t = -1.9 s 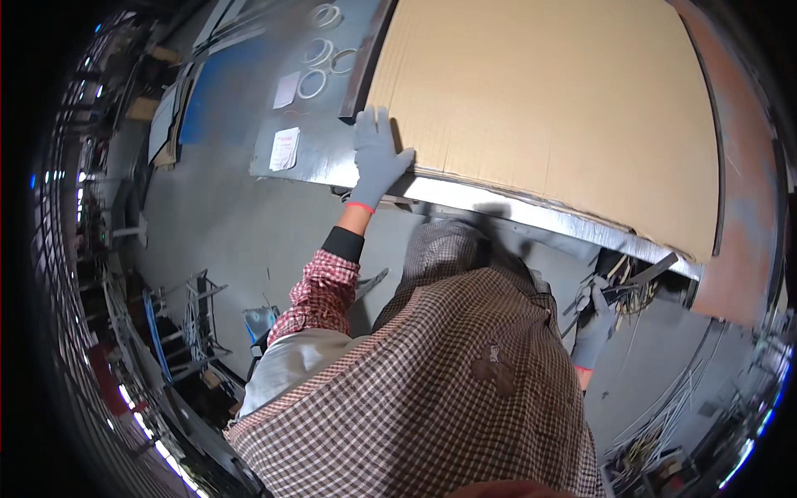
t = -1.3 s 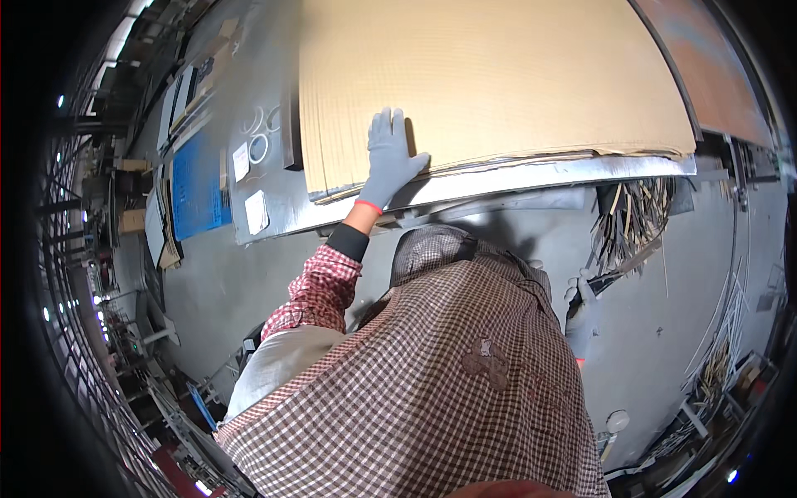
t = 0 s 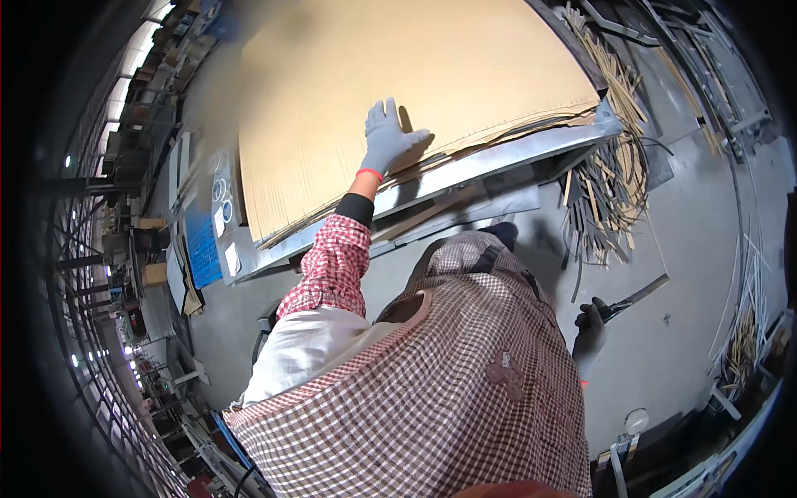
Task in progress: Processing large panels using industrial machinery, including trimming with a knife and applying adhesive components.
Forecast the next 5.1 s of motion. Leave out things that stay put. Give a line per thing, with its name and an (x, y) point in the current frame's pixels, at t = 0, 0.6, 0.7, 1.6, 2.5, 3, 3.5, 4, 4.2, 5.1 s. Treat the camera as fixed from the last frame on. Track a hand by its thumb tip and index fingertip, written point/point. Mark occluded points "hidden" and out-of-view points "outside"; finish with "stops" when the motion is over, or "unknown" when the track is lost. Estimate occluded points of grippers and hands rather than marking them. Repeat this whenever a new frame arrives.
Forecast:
black-handled knife: (625, 304) (638, 245) (637, 243) (640, 267) hidden hidden hidden hidden hidden (429, 49)
left hand: (424, 136)/(388, 101) (448, 138)/(475, 100) (464, 138)/(495, 107) (506, 105)/(516, 109) (576, 45)/(565, 24) (565, 72)/(551, 49) (566, 73)/(551, 49) (549, 78)/(537, 53) unknown
right hand: (595, 306)/(594, 299) (608, 257)/(605, 252) (606, 254)/(604, 250) (606, 270)/(609, 266) (602, 147)/(603, 143) (592, 144)/(593, 139) (579, 137)/(582, 138) (564, 154)/(564, 153) (581, 155)/(581, 157) (600, 97)/(602, 102)

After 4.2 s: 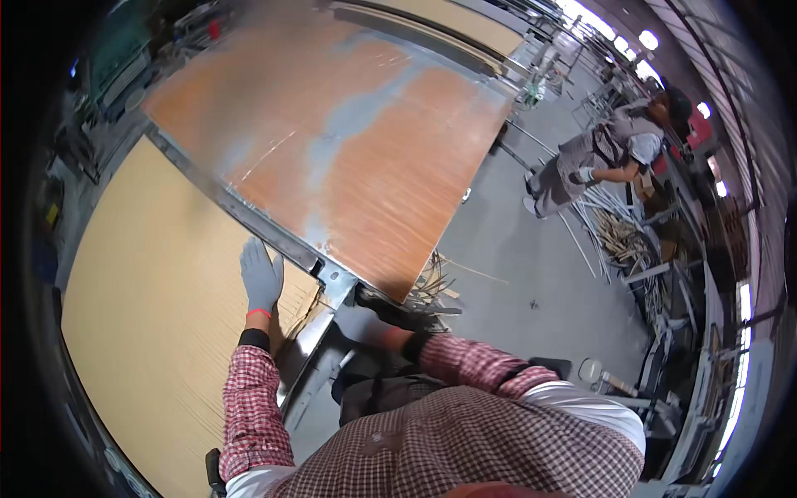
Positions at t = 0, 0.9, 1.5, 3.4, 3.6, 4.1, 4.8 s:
black-handled knife: hidden (170, 334) (170, 334) (170, 334) (170, 334) (174, 304) hidden
dark square metal bar: (224, 199) (224, 199) (224, 199) (175, 186) (227, 234) stops
tan edge offcut strip: hidden (233, 238) (270, 268) hidden hidden hidden hidden
right hand: (339, 321)/(341, 320) (320, 255)/(326, 254) (347, 301)/(337, 300) (236, 232)/(231, 218) (182, 294)/(182, 280) (201, 290)/(199, 291) (324, 302)/(326, 303)

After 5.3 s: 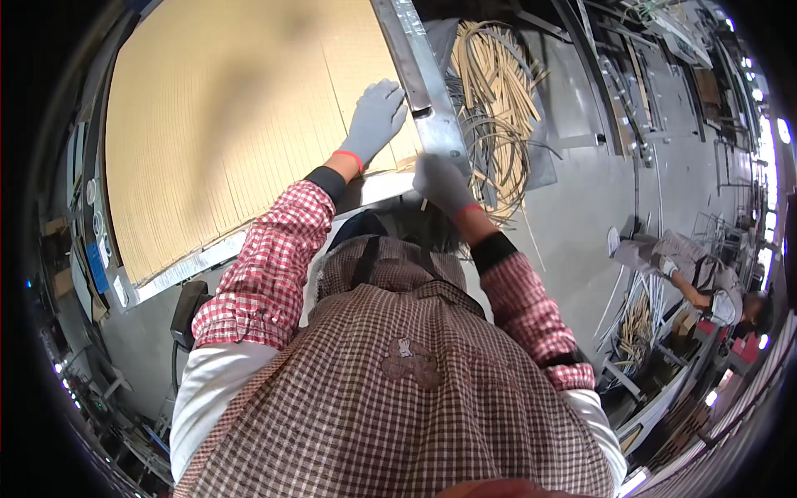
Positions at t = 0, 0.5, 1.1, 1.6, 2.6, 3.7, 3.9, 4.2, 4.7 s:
black-handled knife: hidden hidden (323, 99) (271, 61) stops
long tan panel strip: hidden hidden hidden outside (382, 41) (456, 308) (474, 359) (469, 378) (345, 380)
left hand: (402, 106)/(400, 94) (398, 104)/(396, 93) (389, 105)/(393, 95) (382, 94)/(385, 86) (385, 94)/(388, 84) (433, 181)/(435, 189) (451, 203)/(452, 214) (458, 242)/(466, 246) (305, 112)/(334, 121)
right hand: (420, 177)/(421, 178) (415, 184)/(419, 179) (375, 130)/(376, 123) (389, 110)/(400, 111) (409, 203)/(418, 197) (462, 403)/(475, 394) (464, 432)/(475, 424) (458, 444)/(474, 434) (401, 444)/(424, 434)

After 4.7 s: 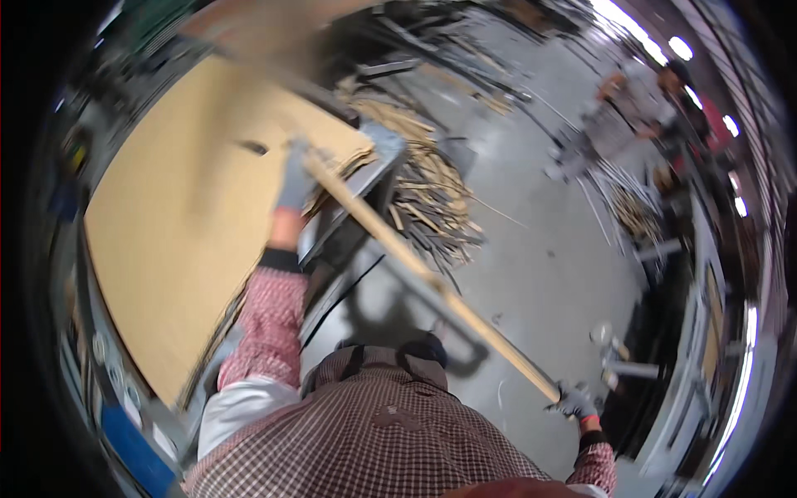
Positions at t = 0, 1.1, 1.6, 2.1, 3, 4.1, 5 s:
long tan panel strip: (426, 276) (201, 386) (178, 402) (188, 415) (187, 430) (163, 403) (154, 334)
left hand: (289, 136)/(307, 141) (137, 327)/(150, 325) (147, 319)/(161, 313) (182, 330)/(195, 331) (223, 353)/(238, 363) (202, 362)/(218, 363) (175, 325)/(167, 316)
right hand: (544, 408)/(553, 384) (460, 439)/(458, 411) outside/(434, 480) outside outside outside/(300, 492) (203, 382)/(218, 376)

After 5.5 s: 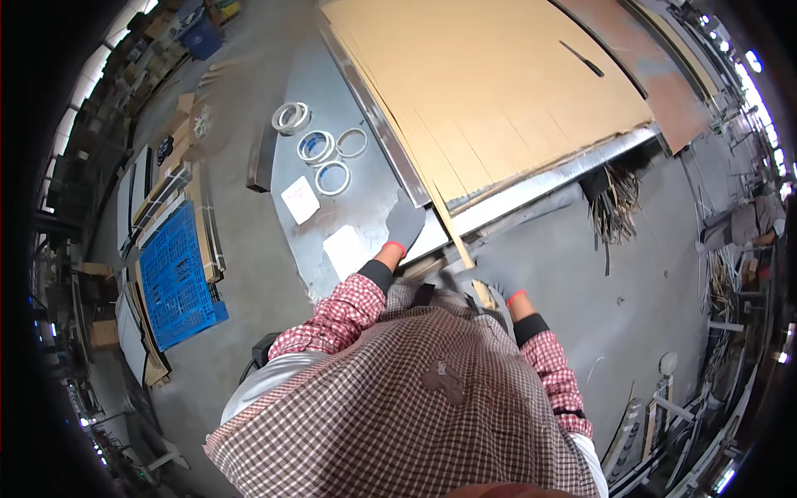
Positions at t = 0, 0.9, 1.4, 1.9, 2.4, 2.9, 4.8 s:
long tan panel strip: (413, 166) (421, 165) (419, 166) (414, 150) (418, 160) (407, 137) (369, 108)
left hand: (422, 208)/(402, 189) (402, 106)/(399, 105) (386, 106)/(384, 106) (403, 165)/(397, 152) (451, 229)/(447, 238) (428, 209)/(403, 189) (420, 218)/(413, 215)
right hand: (457, 276)/(472, 271) (482, 316)/(492, 308) (485, 314)/(491, 304) (452, 243)/(465, 249) (467, 257)/(463, 261) (446, 216)/(449, 240) (520, 253)/(516, 258)

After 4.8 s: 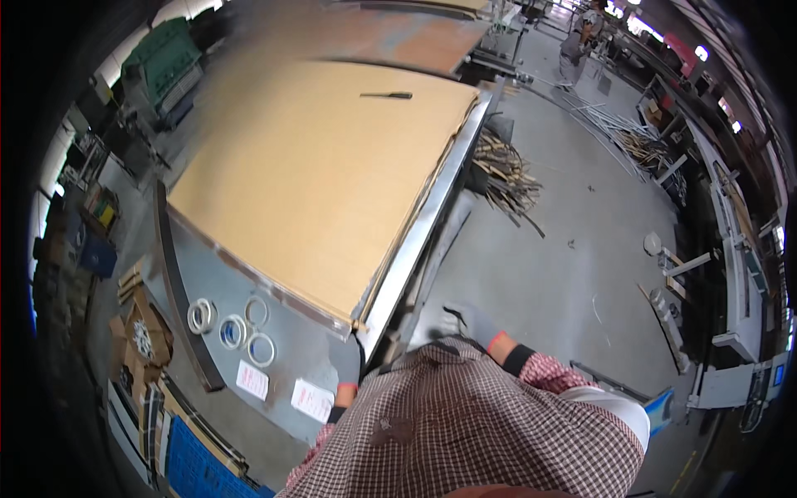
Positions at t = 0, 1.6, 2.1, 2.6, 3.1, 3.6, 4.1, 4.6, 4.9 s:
dark square metal bar: (392, 66) (392, 66) (392, 66) (392, 66) (392, 66) (392, 66) (392, 66) (477, 72) (479, 70)
left hand: (354, 335)/(347, 335) (573, 109)/(570, 112) (590, 94)/(587, 98) (568, 78)/(566, 82) (573, 100)/(570, 104) (628, 192)/(627, 194) (624, 172)/(620, 176) (547, 243)/(537, 242) (515, 241)/(506, 233)
right hand: (448, 305)/(448, 311) (608, 211)/(605, 213) (607, 150)/(611, 150) (597, 135)/(599, 137) (578, 104)/(576, 105) (599, 143)/(596, 146) (564, 107)/(553, 105) (491, 89)/(484, 89) (491, 83)/(476, 71)

